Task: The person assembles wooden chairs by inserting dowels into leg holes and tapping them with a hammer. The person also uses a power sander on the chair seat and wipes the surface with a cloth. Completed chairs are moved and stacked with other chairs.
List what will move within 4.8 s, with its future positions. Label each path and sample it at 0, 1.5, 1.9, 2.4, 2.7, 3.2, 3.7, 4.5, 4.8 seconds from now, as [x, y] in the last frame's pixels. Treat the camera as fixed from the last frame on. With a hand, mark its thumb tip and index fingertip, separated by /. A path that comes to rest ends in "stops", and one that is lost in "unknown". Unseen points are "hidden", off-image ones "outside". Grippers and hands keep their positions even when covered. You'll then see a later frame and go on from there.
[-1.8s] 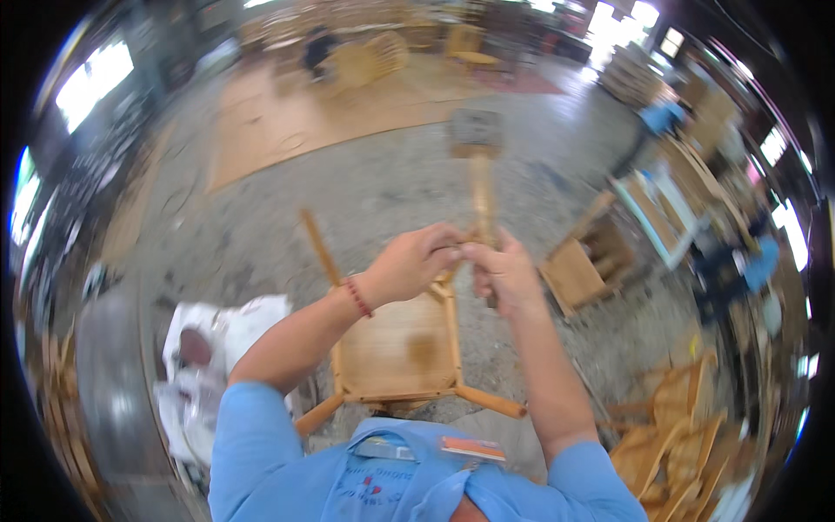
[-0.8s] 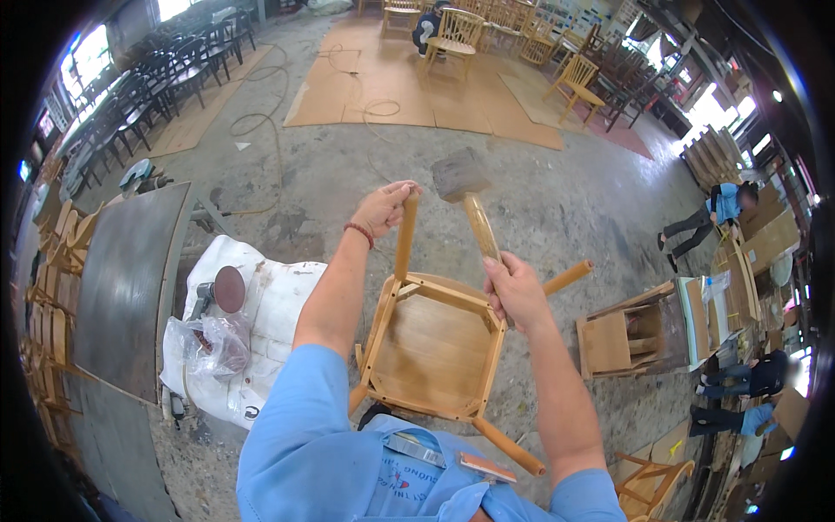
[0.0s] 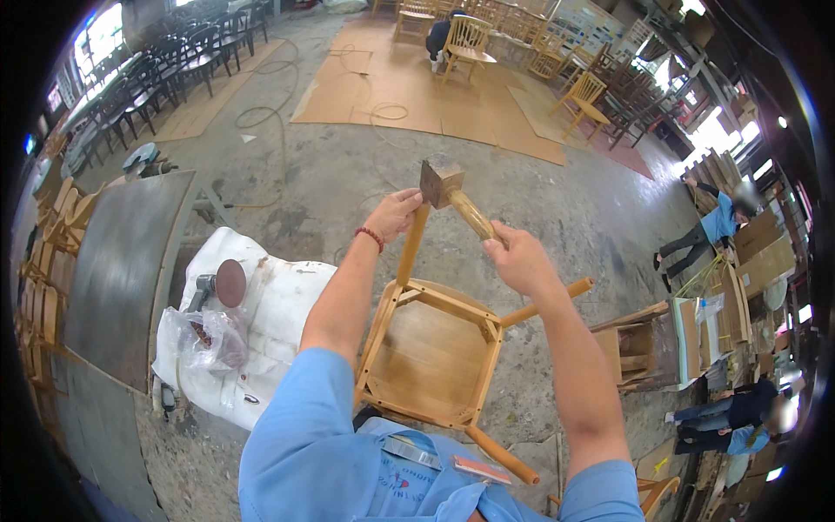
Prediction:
wooden mallet: [462, 204] [467, 424] [387, 433] [397, 418] [388, 420] [403, 428] [381, 442] [376, 437] [469, 503]
left hand: [422, 196]/[430, 197] [456, 450]/[469, 445] [413, 456]/[426, 453] [372, 473]/[377, 463] [349, 457]/[355, 449] [330, 407]/[344, 398] [333, 409]/[345, 401] [348, 421]/[353, 400] [358, 418]/[355, 393]
right hand: [491, 242]/[497, 221] [462, 479]/[478, 461] [418, 484]/[430, 465] [377, 480]/[387, 462] [372, 474]/[379, 461] [401, 489]/[402, 478] [410, 504]/[411, 481] [425, 500]/[435, 473] outside/[420, 499]

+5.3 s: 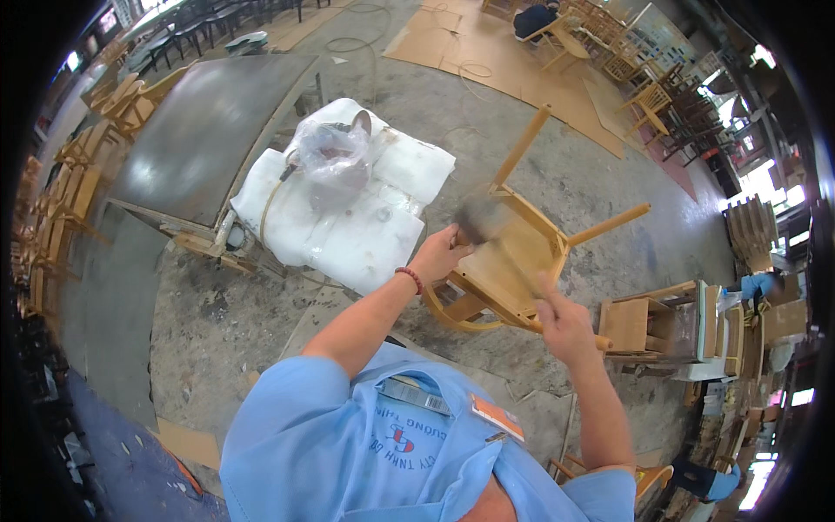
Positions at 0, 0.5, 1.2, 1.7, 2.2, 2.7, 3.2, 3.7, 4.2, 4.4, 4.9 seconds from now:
wooden mallet: [498, 243] [387, 253] [378, 198] hidden hidden hidden hidden hidden hidden hidden hidden
light wooden chair with curved back: [510, 256] [510, 256] [510, 256] [518, 269] [503, 272] [413, 474] outside outside outside outside outside
left hand: [469, 250]/[466, 232] [406, 267]/[401, 264] [380, 241]/[383, 223] [563, 358]/[577, 342] [565, 322]/[573, 315] outside unknown
right hand: [548, 302]/[555, 273] [448, 345]/[453, 324] [464, 439]/[459, 442] [418, 449]/[419, 448] [276, 408]/[271, 402] outside [126, 447]/[137, 443] [122, 457]/[127, 452] outside outside unknown

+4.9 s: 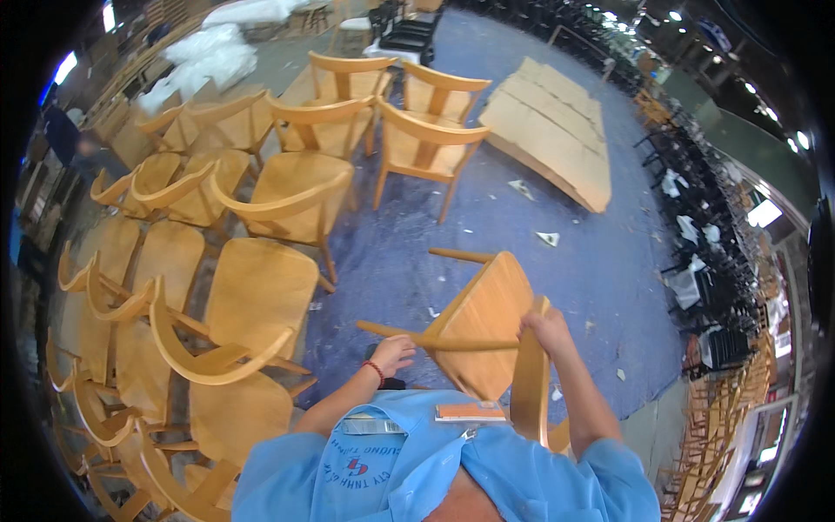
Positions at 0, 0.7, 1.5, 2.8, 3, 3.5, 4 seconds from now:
light wooden chair with curved back: [481, 326] [402, 222] [411, 207] [417, 209] [404, 219] [404, 219] hidden
left hand: [409, 337]/[412, 337] [388, 272]/[379, 269] [387, 241]/[378, 236] [391, 299]/[386, 305] [374, 346]/[373, 351] [417, 492]/[413, 487] [540, 511]/[537, 503]
right hand: [525, 317]/[523, 321] [466, 270]/[481, 266] [471, 247]/[477, 242] [494, 239]/[480, 249] [482, 304]/[483, 311] [417, 360]/[417, 361] [402, 521]/[400, 518]

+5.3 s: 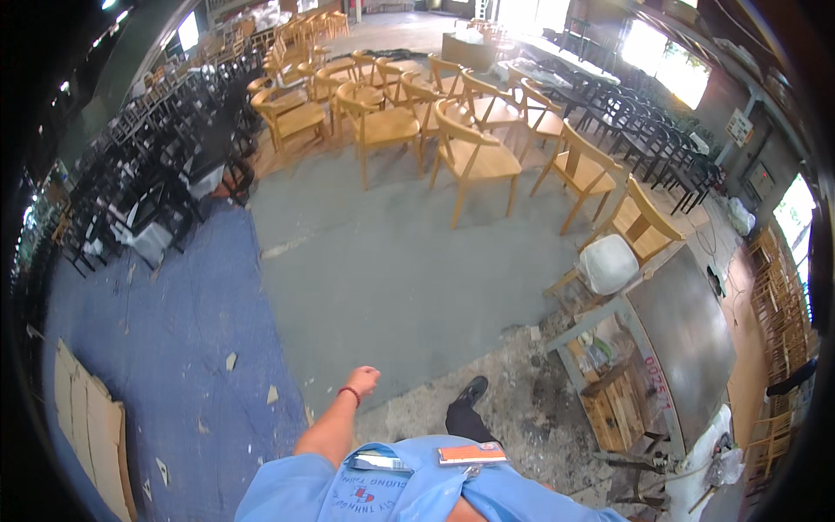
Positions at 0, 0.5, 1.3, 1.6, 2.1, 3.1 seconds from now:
light wooden chair with curved back: [480, 158] [480, 158] [483, 149] [479, 163] [471, 230] [517, 161]
left hand: [381, 370]/[382, 370] [463, 219]/[453, 225] [487, 145]/[488, 148] [460, 161]/[460, 163] [413, 219]/[411, 221] [420, 98]/[423, 98]
right hand: [518, 491]/[520, 492] [558, 283]/[555, 281] [558, 321]/[558, 326] [559, 335]/[558, 339] [529, 213]/[531, 219] [602, 127]/[593, 141]

